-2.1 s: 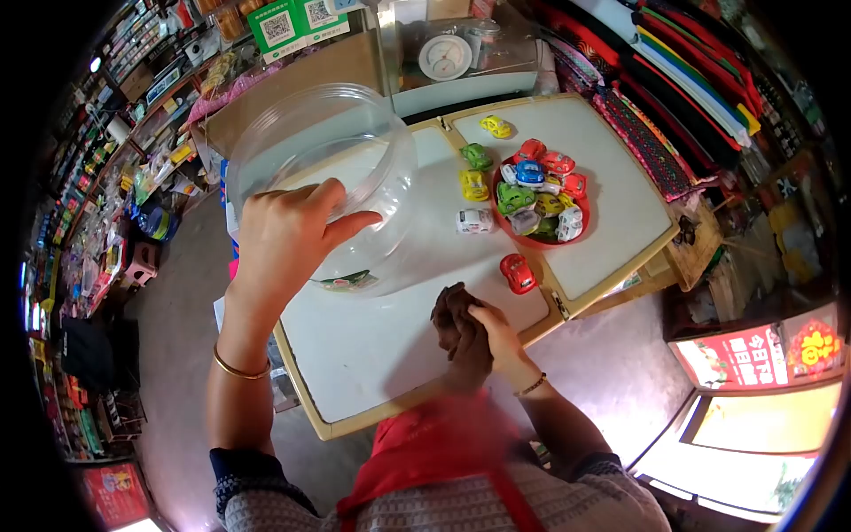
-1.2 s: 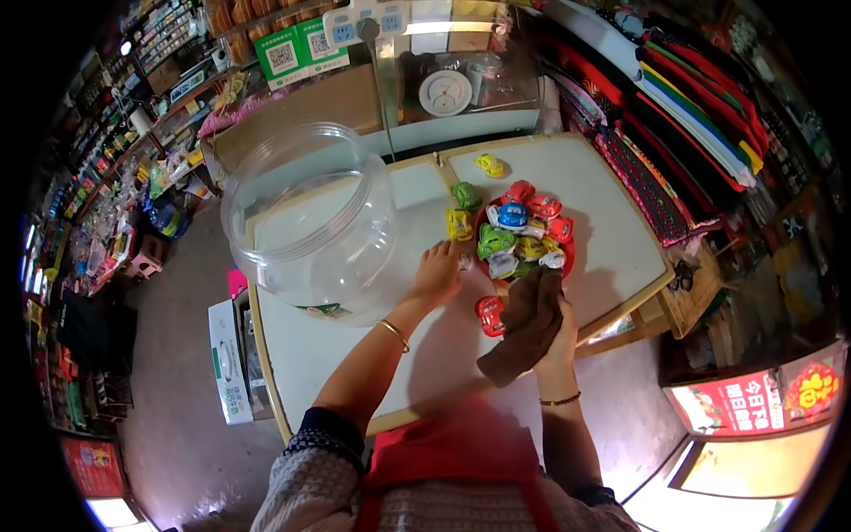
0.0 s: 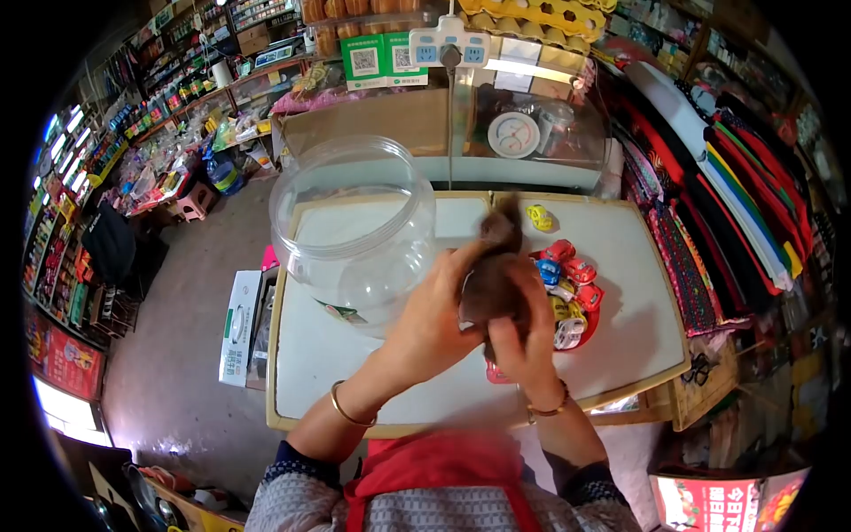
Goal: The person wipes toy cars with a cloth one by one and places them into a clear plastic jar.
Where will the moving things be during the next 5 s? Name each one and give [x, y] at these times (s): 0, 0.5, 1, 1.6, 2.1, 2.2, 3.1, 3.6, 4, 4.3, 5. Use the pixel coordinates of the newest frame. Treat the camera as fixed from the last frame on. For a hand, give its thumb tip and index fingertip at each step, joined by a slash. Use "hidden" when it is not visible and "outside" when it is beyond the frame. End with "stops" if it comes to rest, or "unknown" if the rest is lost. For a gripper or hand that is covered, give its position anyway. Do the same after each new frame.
brown cloth: [495, 282] [487, 286] [405, 182] [454, 208] [561, 343] [545, 342] [557, 314] [550, 317] [534, 291] [468, 253] [371, 212]
white toy car: [465, 295] [398, 229] [331, 165] [350, 228] [362, 263] stops
green toy car: [522, 292] [522, 292] [522, 292] [522, 292] [522, 292] [529, 292] [538, 281] [522, 285] [505, 258] [444, 225] [331, 172]
left hand: [496, 321]/[486, 243] [484, 305]/[498, 288] [319, 148]/[328, 146] [423, 182]/[409, 143] [526, 304]/[523, 269] [524, 309]/[520, 276] [557, 304]/[550, 241] [514, 308]/[531, 259] [505, 278]/[515, 218] [448, 252]/[435, 206] [297, 175]/[291, 174]
right hand: [523, 291]/[517, 260] [476, 321]/[494, 275] [399, 105]/[391, 102] [432, 152]/[427, 118] [578, 298]/[569, 290] [565, 303]/[558, 297] [580, 258]/[572, 239] [554, 257]/[548, 225] [556, 233]/[553, 202] [479, 188]/[468, 162] [338, 143]/[345, 127]

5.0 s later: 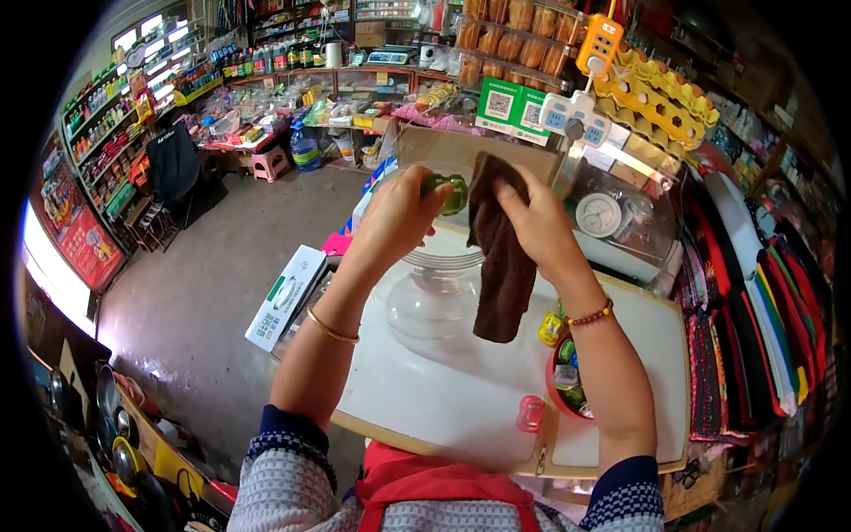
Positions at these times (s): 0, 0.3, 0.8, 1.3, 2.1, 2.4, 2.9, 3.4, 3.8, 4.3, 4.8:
brown cloth: [501, 249] [505, 260] [585, 409] [546, 439] [576, 333] [592, 344] [600, 355] [584, 372] [599, 359] [581, 352] [536, 256]
green toy car: [447, 194] [480, 282] stops
red toy car: [531, 414] [531, 414] [531, 414] [529, 410] [559, 362] [575, 332] [565, 336] [567, 333] [575, 334] [534, 308] [477, 228]
left hand: [449, 191]/[435, 186] [463, 201]/[461, 184] [545, 343]/[557, 332] [529, 393]/[530, 386] [556, 347]/[569, 309] [558, 360]/[587, 315] [558, 338]/[580, 309] [572, 344]/[586, 312] [575, 357]/[589, 316] [545, 317]/[597, 260] [502, 221]/[502, 189]
right hand: [499, 182]/[500, 168] [505, 205]/[512, 182] [630, 375]/[619, 359] [578, 420]/[562, 411] [582, 331]/[593, 305] [584, 357]/[609, 326] [602, 357]/[616, 323] [597, 356]/[619, 312] [630, 332]/[624, 313] [581, 298]/[585, 264] [547, 180]/[540, 183]

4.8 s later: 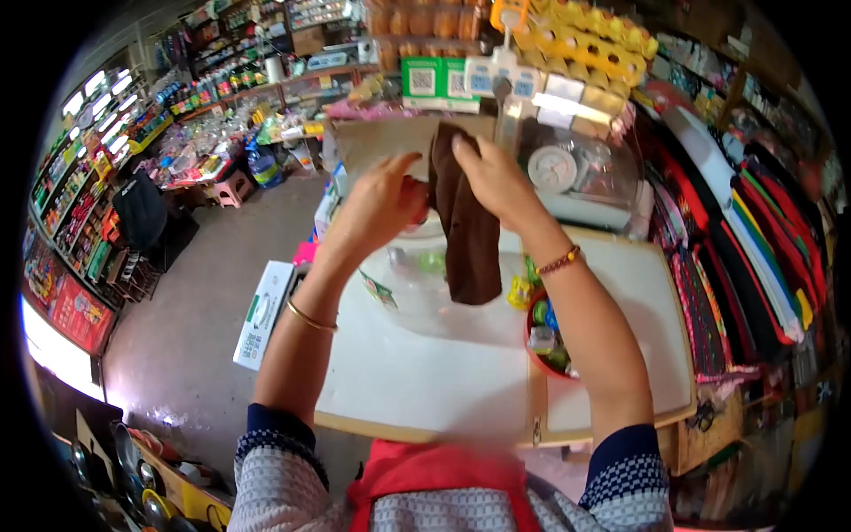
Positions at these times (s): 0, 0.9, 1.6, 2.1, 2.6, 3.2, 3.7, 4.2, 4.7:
brown cloth: [465, 219] [621, 339] [587, 335] [553, 317] [548, 325] [557, 328] [547, 353] [527, 329] [463, 231]
red toy car: [418, 206] [449, 272] stops
blue toy car: [551, 315] [569, 304] [581, 312] [529, 307] [528, 307] [515, 315] [518, 336] [515, 293] [490, 294]
left hand: [421, 192]/[417, 161] [568, 306]/[579, 277] [577, 334]/[597, 281] [542, 301]/[537, 267] [533, 319]/[541, 276] [515, 336]/[518, 271] [515, 354]/[531, 299] [494, 313]/[521, 262] [421, 180]/[410, 152]
right hand: [457, 140]/[457, 145] [652, 306]/[630, 297] [608, 309]/[599, 298] [560, 319]/[571, 285] [547, 306]/[559, 265] [555, 311]/[559, 276] [556, 303]/[552, 283] [550, 277]/[535, 261] [463, 150]/[450, 151]

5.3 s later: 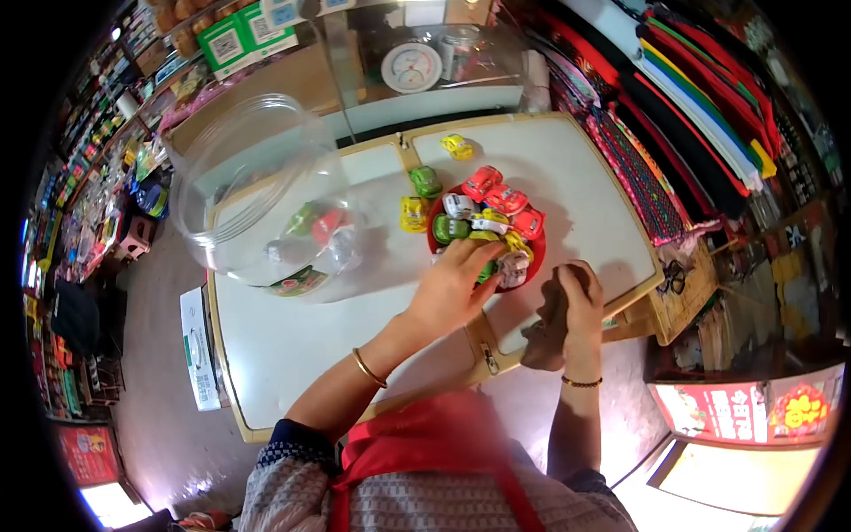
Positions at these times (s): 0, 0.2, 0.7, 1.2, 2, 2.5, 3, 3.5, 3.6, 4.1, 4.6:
brown cloth: [549, 323] [536, 327] [531, 308] [288, 271] [297, 295] [363, 310] [365, 298] [289, 307] [278, 251] [300, 203] [487, 316]
white toy car: [513, 270] [520, 268] [515, 244] [321, 195] [339, 204] [343, 245] [346, 251] [270, 178] [239, 146] [259, 213] [277, 260]
green toy car: [485, 271] [485, 271] [485, 271] hidden hidden hidden hidden hidden hidden hidden [456, 259]
left hand: [497, 281]/[500, 245] [511, 288]/[519, 247] [505, 274]/[509, 230] [312, 257]/[303, 187] [341, 283]/[271, 203] [350, 304]/[261, 204] [312, 299]/[283, 230] [192, 193]/[184, 166] [156, 141]/[169, 125] [230, 136]/[213, 103] [463, 272]/[459, 235]
right hand: [560, 268]/[557, 266] [540, 279]/[543, 261] [522, 268]/[539, 237] [298, 274]/[264, 227] [303, 290]/[266, 252] [343, 252]/[337, 199] [368, 207]/[337, 171] [229, 217]/[232, 178] [188, 136]/[204, 128] [247, 96]/[245, 101] [511, 268]/[497, 259]

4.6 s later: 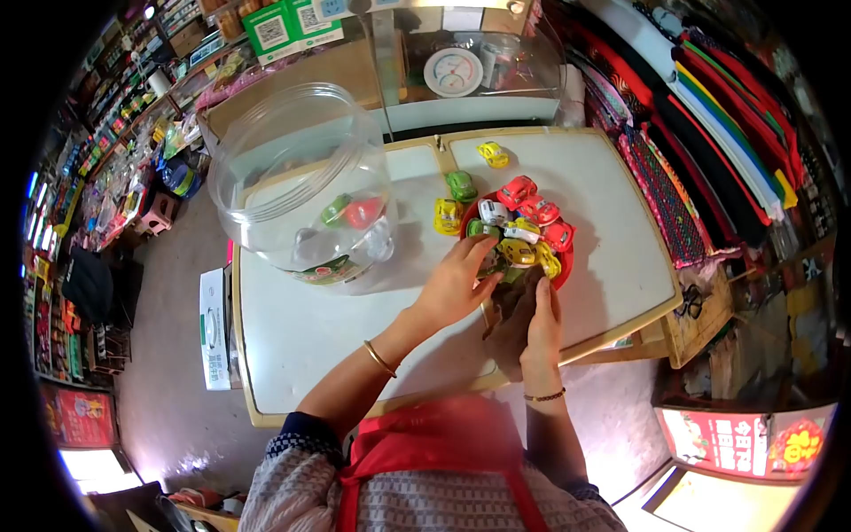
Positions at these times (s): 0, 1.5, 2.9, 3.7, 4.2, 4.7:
brown cloth: [513, 322] [435, 349] [476, 332] [430, 352] [374, 262] [347, 222]
green toy car: [491, 263] [415, 286] [450, 285] [414, 272] [276, 143] hidden
left hand: [495, 277]/[495, 241] [371, 264]/[414, 259] [422, 280]/[450, 253] [393, 291]/[385, 226] [298, 166]/[235, 115] [275, 136]/[259, 116]
right hand: [541, 278]/[528, 268] [436, 315]/[438, 274] [480, 253]/[472, 231] [452, 290]/[446, 239] [312, 143]/[308, 96] [307, 110]/[310, 88]

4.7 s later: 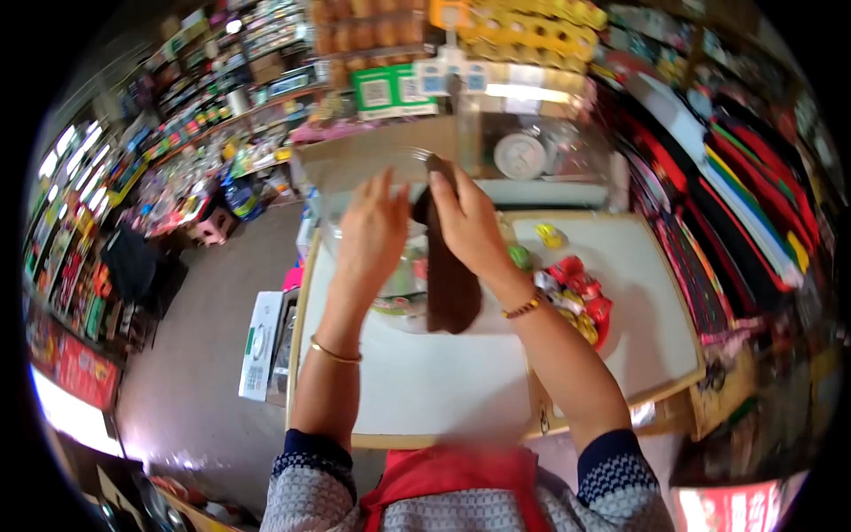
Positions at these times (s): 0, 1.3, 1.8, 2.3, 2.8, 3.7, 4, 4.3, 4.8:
brown cloth: [449, 266] [595, 336] [548, 343] [525, 368] [507, 331] [518, 341] [508, 337] [497, 316] [408, 239]
red toy car: hidden [600, 281] [550, 318] [530, 319] [502, 297] [495, 312] [507, 298] hidden hidden
left hand: [403, 189]/[389, 169] [588, 300]/[600, 269] [547, 335]/[560, 279] [540, 351]/[523, 280] [473, 294]/[510, 287] [451, 290]/[497, 281] [475, 292]/[515, 272] [492, 322]/[507, 283] [371, 154]/[379, 145]
right hand: [436, 177]/[434, 160] [622, 292]/[611, 288] [564, 300]/[569, 283] [555, 303]/[557, 289] [501, 348]/[507, 314] [506, 341]/[525, 301] [494, 347]/[501, 311] [496, 324]/[494, 284] [400, 151]/[398, 141]

